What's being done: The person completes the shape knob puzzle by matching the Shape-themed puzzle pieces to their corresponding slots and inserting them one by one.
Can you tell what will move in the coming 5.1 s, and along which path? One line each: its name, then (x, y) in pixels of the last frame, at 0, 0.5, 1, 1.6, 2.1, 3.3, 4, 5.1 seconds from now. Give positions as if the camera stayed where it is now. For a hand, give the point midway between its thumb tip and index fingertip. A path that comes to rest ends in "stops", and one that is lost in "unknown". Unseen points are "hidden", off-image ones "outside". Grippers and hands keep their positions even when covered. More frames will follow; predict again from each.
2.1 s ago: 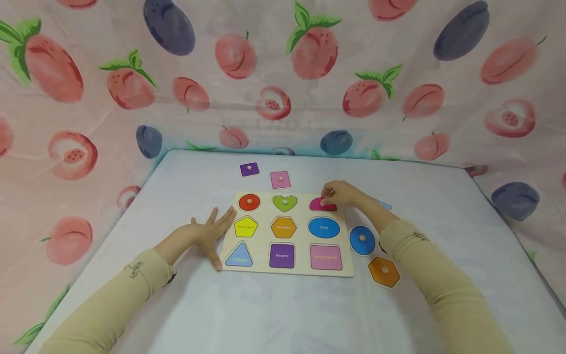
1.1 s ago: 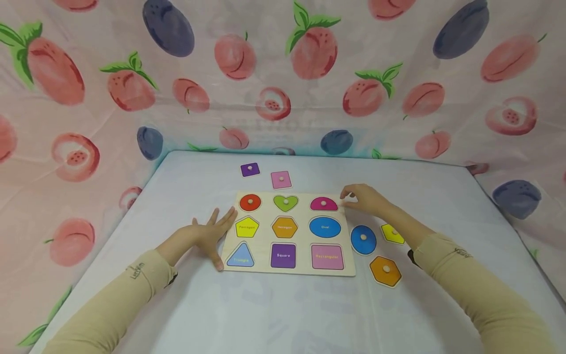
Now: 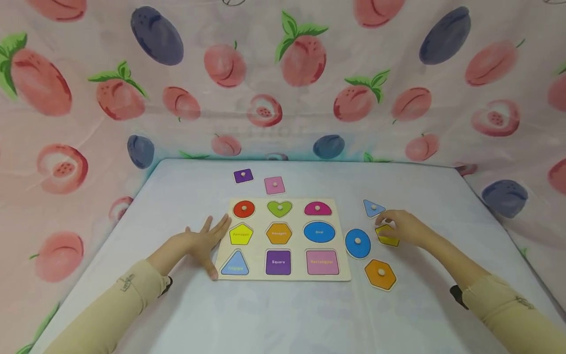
yellow pentagon puzzle piece: (388, 235) (388, 235) (388, 235) (388, 235) (383, 230) (343, 221) (312, 224) (271, 230)
right hand: (377, 230) (386, 238) (387, 235) (388, 234) (383, 229) (343, 220) (312, 222) (272, 227)

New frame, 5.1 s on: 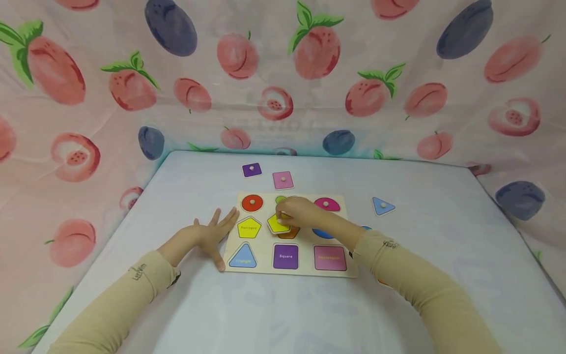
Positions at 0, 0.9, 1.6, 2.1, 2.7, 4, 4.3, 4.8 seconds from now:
yellow pentagon puzzle piece: (279, 224) (250, 226) stops
right hand: (280, 222) (253, 223) (247, 226) (249, 227) (252, 227) (293, 220) (312, 220) (338, 229)

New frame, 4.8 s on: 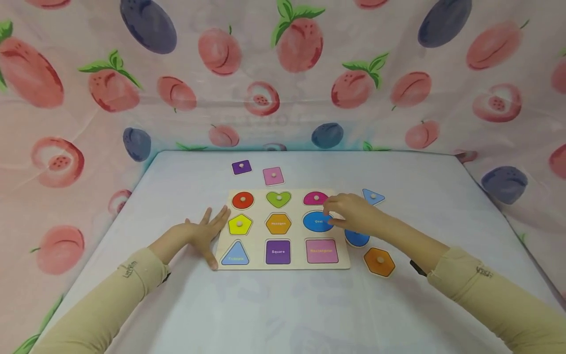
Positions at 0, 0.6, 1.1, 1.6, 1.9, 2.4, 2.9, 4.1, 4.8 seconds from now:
orange hexagon puzzle piece: (379, 262) (379, 262) (379, 262) (379, 262) (378, 262) (378, 261) (365, 253) (316, 226) (289, 221)
right hand: (328, 222) (353, 240) (367, 260) (377, 266) (378, 264) (376, 261) (366, 252) (318, 224) (290, 219)

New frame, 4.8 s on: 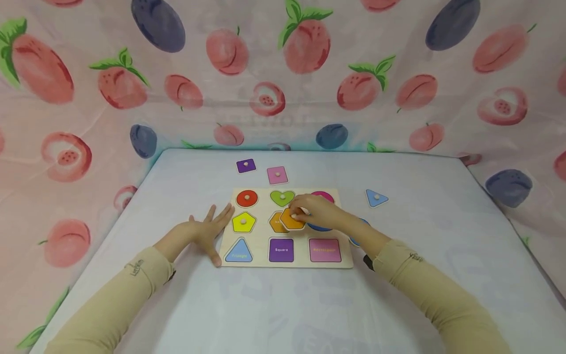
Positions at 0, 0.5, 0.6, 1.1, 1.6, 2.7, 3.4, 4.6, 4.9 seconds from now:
orange hexagon puzzle piece: (294, 219) (283, 220) stops
right hand: (294, 218) (285, 217) (283, 218) (280, 219) (281, 220) (286, 223) (308, 224) (349, 229) (354, 230)

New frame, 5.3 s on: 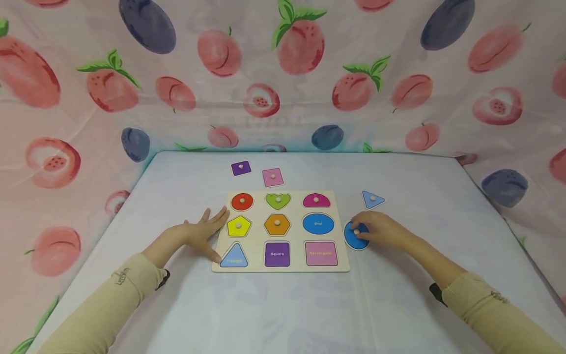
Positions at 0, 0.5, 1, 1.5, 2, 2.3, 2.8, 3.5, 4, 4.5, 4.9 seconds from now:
blue oval puzzle piece: (356, 235) (356, 235) (357, 235) (350, 232) (334, 226) (326, 225) (317, 225) stops
right hand: (355, 233) (355, 234) (357, 233) (351, 229) (335, 224) (327, 223) (318, 222) (318, 223) (319, 222) (322, 220) (329, 214)

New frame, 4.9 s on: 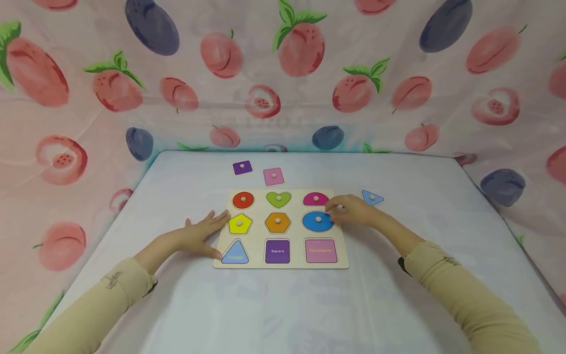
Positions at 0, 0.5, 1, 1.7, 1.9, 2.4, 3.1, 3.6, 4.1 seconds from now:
light blue triangle puzzle piece: (371, 198) (371, 198) (371, 198) (370, 200) (370, 200) (370, 200) (355, 201) (336, 208) (313, 218)
right hand: (329, 213) (351, 205) (366, 202) (370, 199) (371, 199) (371, 200) (358, 200) (340, 207) (317, 218)

